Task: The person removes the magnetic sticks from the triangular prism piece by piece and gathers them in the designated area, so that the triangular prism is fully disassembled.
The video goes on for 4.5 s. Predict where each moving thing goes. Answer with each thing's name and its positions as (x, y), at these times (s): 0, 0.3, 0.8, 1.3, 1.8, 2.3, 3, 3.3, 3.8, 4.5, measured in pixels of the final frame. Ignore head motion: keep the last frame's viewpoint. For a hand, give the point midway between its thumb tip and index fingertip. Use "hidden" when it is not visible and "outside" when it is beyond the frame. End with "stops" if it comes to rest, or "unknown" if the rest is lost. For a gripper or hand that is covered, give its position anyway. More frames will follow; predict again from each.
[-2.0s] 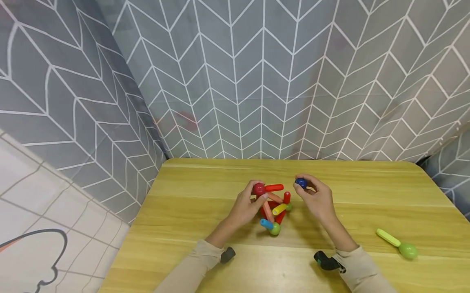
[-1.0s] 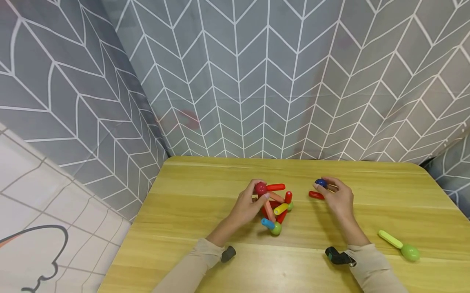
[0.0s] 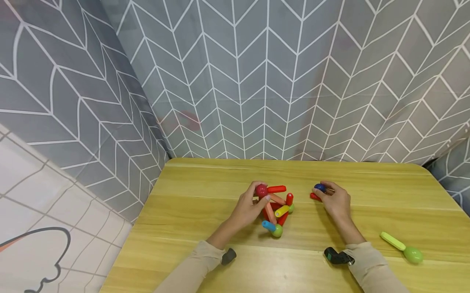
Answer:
right hand: (316, 186) (316, 187) (316, 187) (318, 183) (296, 178) (276, 187) (270, 190) stops

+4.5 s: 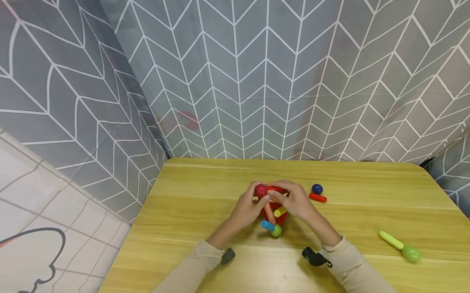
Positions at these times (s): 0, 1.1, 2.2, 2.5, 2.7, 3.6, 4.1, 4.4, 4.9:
short red magnetic stick: (276, 189) (280, 188) (298, 186) (306, 191) (309, 194) (316, 200) (319, 202) stops
right hand: (266, 191) (271, 189) (290, 184) (299, 188) (302, 193) (316, 197) (318, 202) stops

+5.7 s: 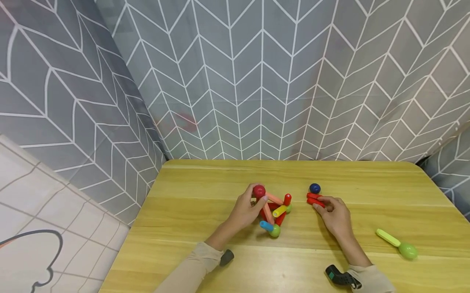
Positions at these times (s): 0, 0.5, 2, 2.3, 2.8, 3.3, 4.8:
dark red magnetic ball: (258, 191) (260, 193) (267, 189) stops
magnetic stick-and-ball prism structure: (273, 212) (274, 213) (268, 215) (267, 215) stops
left hand: (264, 193) (269, 202) stops
right hand: (316, 203) (317, 202) (302, 197) (289, 194) (272, 191) (265, 192) (264, 193)

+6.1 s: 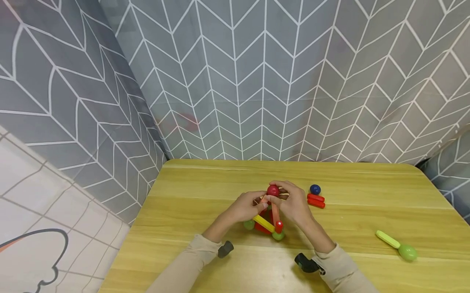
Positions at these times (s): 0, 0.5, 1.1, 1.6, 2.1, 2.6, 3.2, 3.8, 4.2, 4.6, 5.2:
dark red magnetic ball: (273, 190) (276, 188) (274, 188) (279, 187) (295, 184) (313, 184) (328, 187) (331, 191) (329, 192) stops
right hand: (267, 192) (269, 189) (268, 188) (273, 186) (289, 183) (307, 183) (325, 184) (328, 191) (327, 190) (325, 190) (330, 186)

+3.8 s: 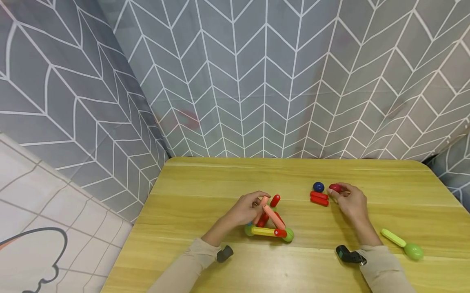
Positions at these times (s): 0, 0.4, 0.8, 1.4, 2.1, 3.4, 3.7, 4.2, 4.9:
dark red magnetic ball: (335, 189) (333, 189) (332, 188) (330, 191) hidden (335, 201) stops
right hand: (332, 189) (330, 188) (329, 188) (333, 183) (311, 196) (284, 229) (284, 229) (283, 228) (282, 225)

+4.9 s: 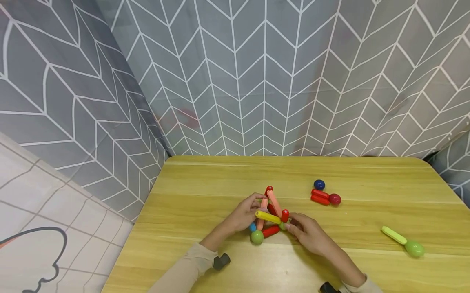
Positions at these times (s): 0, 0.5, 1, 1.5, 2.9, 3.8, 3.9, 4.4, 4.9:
right hand: (282, 223) (283, 225) (281, 222) (280, 224) (286, 205) (266, 199) (266, 200) stops

